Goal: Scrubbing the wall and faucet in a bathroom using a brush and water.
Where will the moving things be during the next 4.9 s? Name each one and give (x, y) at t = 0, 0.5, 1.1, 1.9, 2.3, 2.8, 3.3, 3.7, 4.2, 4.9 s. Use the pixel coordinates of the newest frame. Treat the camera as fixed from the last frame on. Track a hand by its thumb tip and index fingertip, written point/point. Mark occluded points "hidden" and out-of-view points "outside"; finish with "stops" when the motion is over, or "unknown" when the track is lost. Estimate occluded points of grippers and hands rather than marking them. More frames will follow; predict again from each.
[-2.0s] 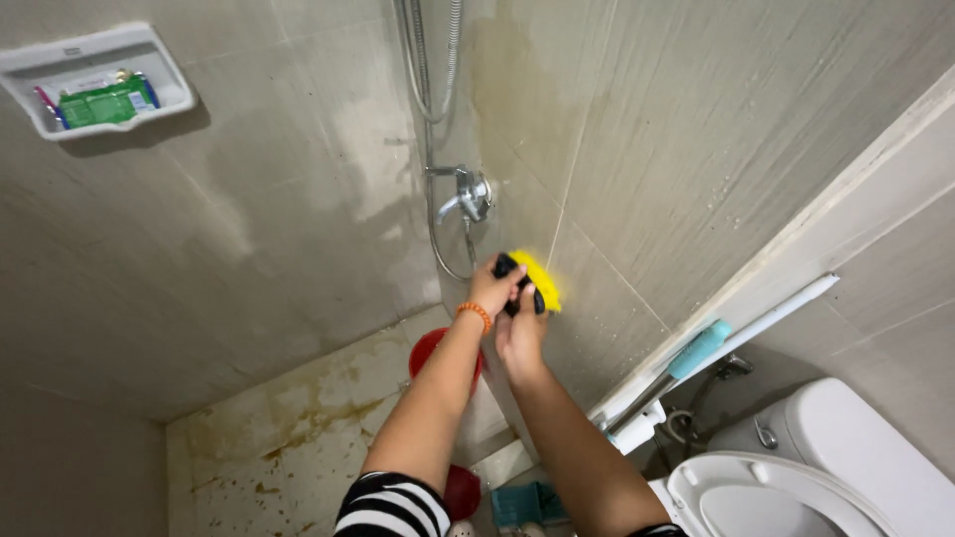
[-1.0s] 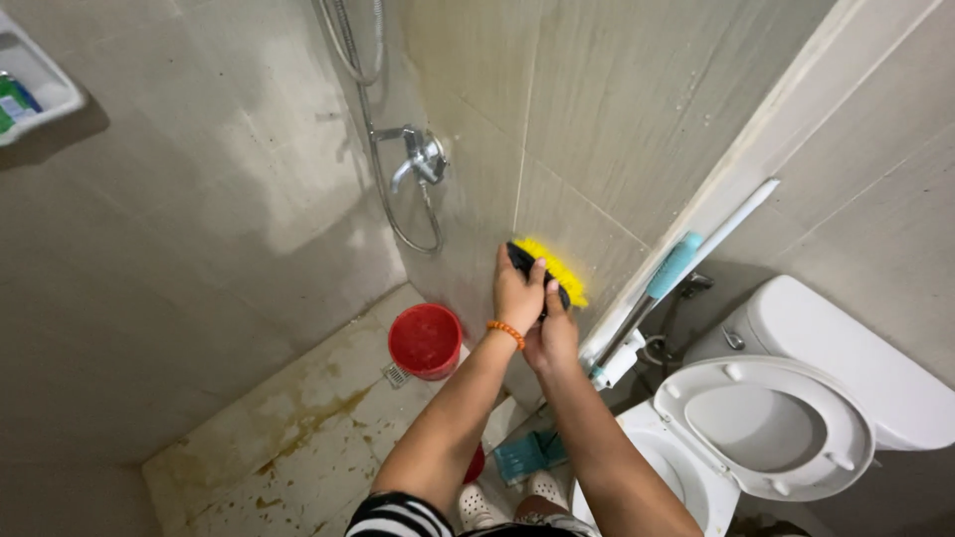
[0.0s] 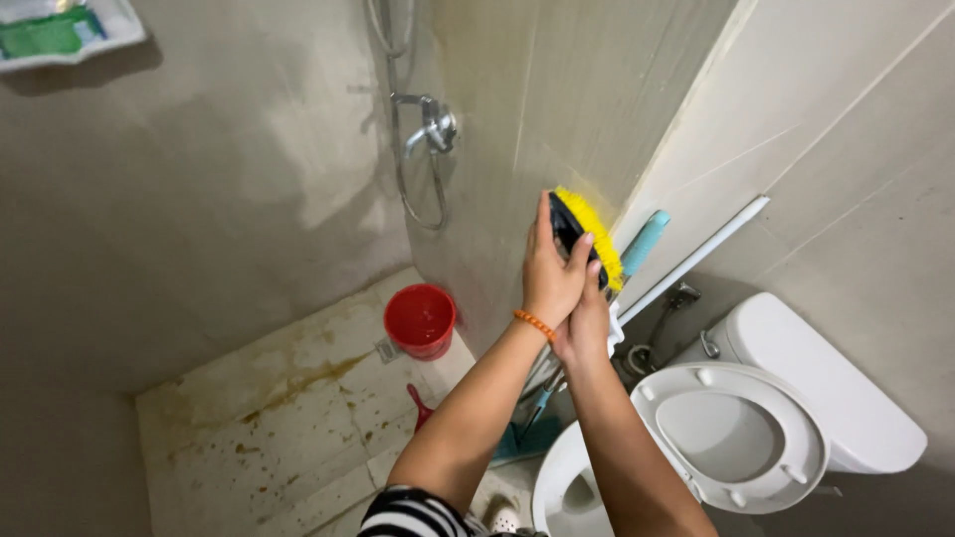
black scrub brush with yellow bristles: (585, 239) (563, 240) (484, 192) (516, 179) (508, 109) (493, 57) outside (420, 36) outside outside
left hand: (588, 238)/(538, 196) (562, 235)/(522, 202) (500, 190)/(492, 179) (504, 202)/(509, 183) (429, 163)/(422, 141) (430, 142)/(427, 133) (429, 149)/(432, 148) (433, 160)/(439, 160) (427, 154)/(431, 160) (428, 161)/(432, 164)
right hand: (596, 264)/(563, 247) (582, 252)/(553, 259) (471, 219)/(489, 173) (508, 207)/(492, 172) (515, 157)/(497, 112) (501, 105)/(482, 49) (468, 34)/outside (439, 68)/(417, 18) outside outside

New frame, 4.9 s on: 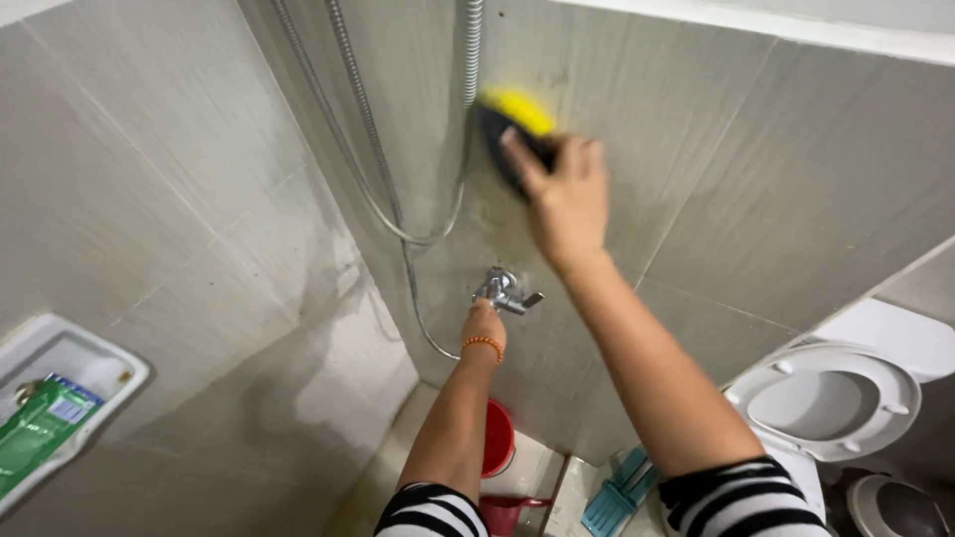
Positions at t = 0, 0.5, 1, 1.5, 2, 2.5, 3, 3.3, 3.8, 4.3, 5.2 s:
black scrub brush with yellow bristles: (516, 139) (488, 184) (472, 259) (475, 244) (488, 242) (527, 218) (510, 203) (453, 204) (576, 268) (584, 396) (565, 496)
left hand: (485, 309)/(484, 309) (487, 311)/(485, 309) (487, 315)/(483, 311) (485, 316)/(480, 312) (486, 318)/(481, 309) (486, 317)/(483, 312) (481, 314)/(480, 312) (485, 313)/(480, 309) (482, 307)/(480, 303) (542, 375)/(509, 354) (557, 479)/(548, 484)
right hand: (540, 177)/(507, 136) (510, 218)/(476, 189) (496, 278)/(465, 258) (498, 265)/(467, 242) (508, 268)/(478, 247) (548, 254)/(513, 225) (523, 239)/(493, 207) (482, 231)/(448, 207) (584, 301)/(580, 273) (581, 409)/(587, 393) (564, 536)/(564, 517)

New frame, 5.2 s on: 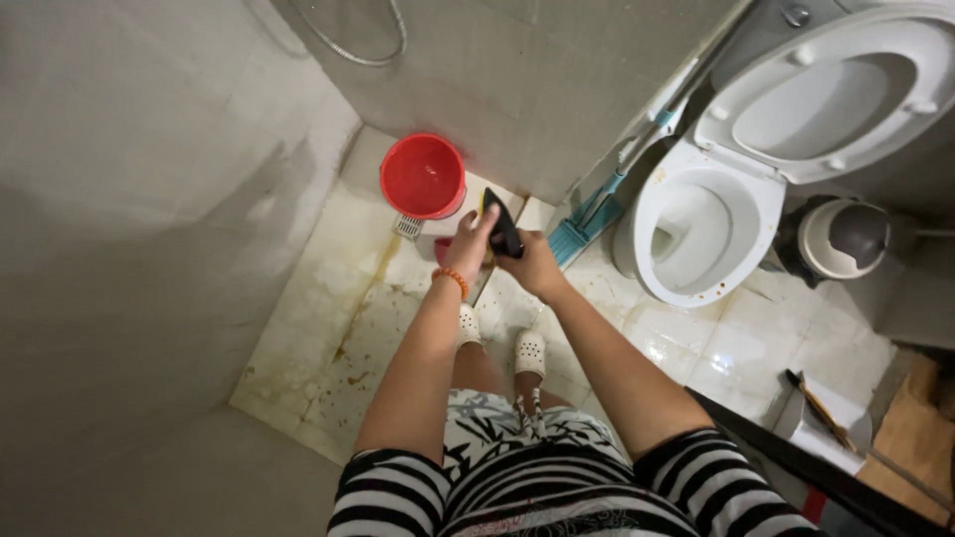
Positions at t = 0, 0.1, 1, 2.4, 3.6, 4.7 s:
black scrub brush with yellow bristles: (501, 225) (493, 235) (444, 245) (421, 256) (405, 248) (499, 294)
dark red plastic water dipper: (446, 251) (446, 251) (446, 251) (454, 263) (440, 244) (447, 214)
left hand: (492, 207)/(487, 215) (500, 226)/(482, 221) (456, 248)/(449, 245) (427, 255)/(425, 265) (416, 254)/(419, 255) (501, 305)/(497, 300)
right hand: (497, 262)/(499, 245) (491, 273)/(498, 250) (458, 289)/(452, 269) (470, 275)/(466, 257) (459, 249)/(470, 255) (463, 234)/(466, 245)

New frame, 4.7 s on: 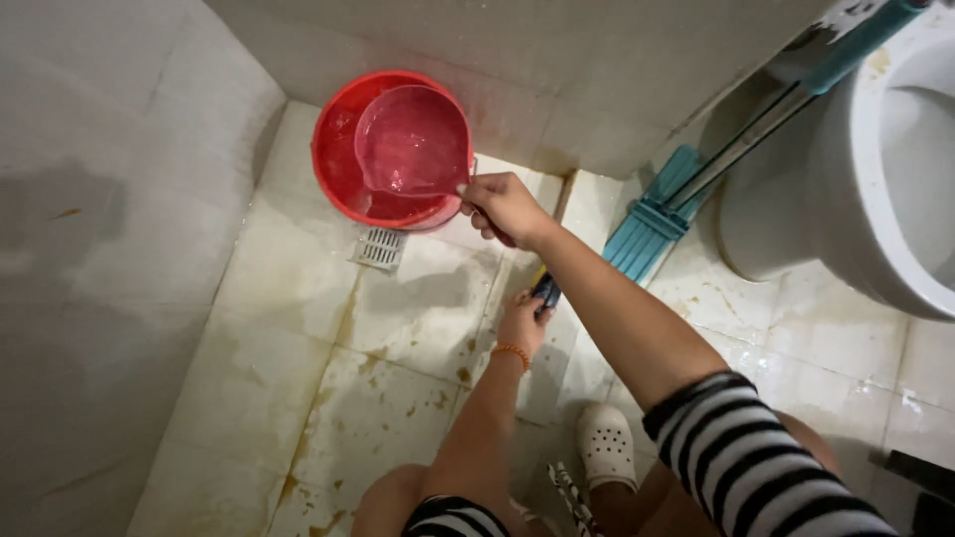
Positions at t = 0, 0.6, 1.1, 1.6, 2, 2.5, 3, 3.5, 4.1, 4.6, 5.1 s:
black scrub brush with yellow bristles: (545, 289) (541, 281) (533, 284) (628, 386) (693, 480) (712, 314) (700, 376) (693, 408) (644, 381) (700, 470) (653, 388)
dark red plastic water dipper: (413, 143) (522, 184) (522, 193) (578, 197) (694, 154) (719, 16) (693, 44) (657, 142) (576, 47) (662, 130) (660, 127)
left hand: (553, 309)/(543, 300) (551, 277)/(546, 271) (488, 219)/(506, 214) (569, 251)/(556, 222) (732, 293)/(540, 218) (731, 101)/(586, 69) (736, 183)/(586, 162) (696, 274)/(529, 232) (617, 124)/(406, 175) (746, 244)/(500, 233) (668, 241)/(526, 204)
right hand: (461, 186)/(472, 210) (561, 235)/(563, 260) (588, 271)/(586, 306) outside (769, 177)/(690, 178) unknown

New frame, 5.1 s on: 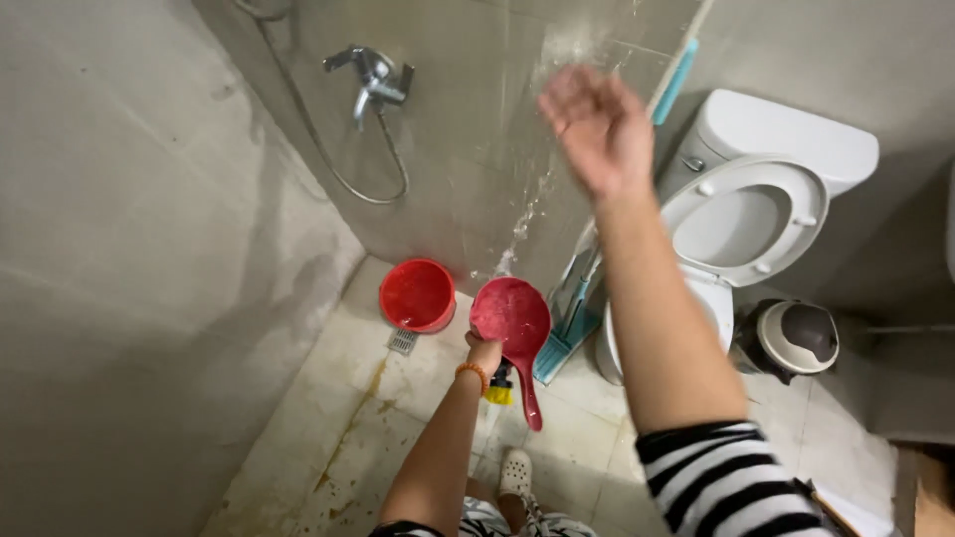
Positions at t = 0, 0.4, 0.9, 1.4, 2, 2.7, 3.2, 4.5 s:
black scrub brush with yellow bristles: (500, 385) (516, 354) (520, 360) (511, 354) (499, 357) (478, 363) (495, 372) (699, 414)
dark red plastic water dipper: (510, 319) (528, 285) (543, 293) (538, 291) (515, 286) (483, 295) (490, 304) (739, 367)
left hand: (499, 342)/(472, 334) (519, 306)/(494, 297) (529, 302)/(505, 299) (523, 287)/(515, 289) (498, 305)/(486, 305) (464, 310)/(454, 306) (482, 332)/(465, 322) (733, 372)/(704, 365)
right hand: (612, 87)/(593, 84) (544, 270)/(536, 270) (556, 300)/(551, 285) (606, 107)/(578, 89) (532, 288)/(524, 284) (474, 97)/(452, 100) (516, 328)/(526, 308) (771, 424)/(742, 431)

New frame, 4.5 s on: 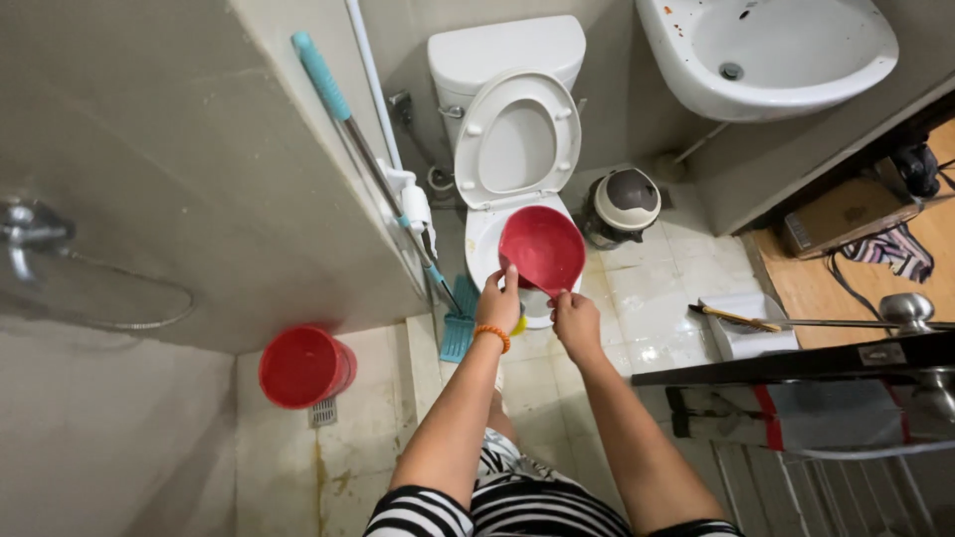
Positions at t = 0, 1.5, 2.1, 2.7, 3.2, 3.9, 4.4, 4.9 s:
black scrub brush with yellow bristles: (515, 316) (472, 117) (467, 127) (421, 175) (323, 253) (282, 213) (124, 46) (244, 172)
dark red plastic water dipper: (542, 251) (480, 13) outside outside stops
left hand: (515, 267)/(501, 272) (485, 124)/(458, 104) (470, 127)/(466, 124) (443, 177)/(438, 169) (354, 262)/(338, 259) (290, 231)/(280, 244) (156, 104)/(185, 101) (236, 193)/(251, 177)
right hand: (563, 289)/(549, 308) (495, 46)/(501, 59) (481, 41)/outside (410, 149)/(416, 151) (332, 246)/(343, 254) (290, 240)/(297, 236) (158, 112)/(134, 73) (249, 199)/(232, 181)

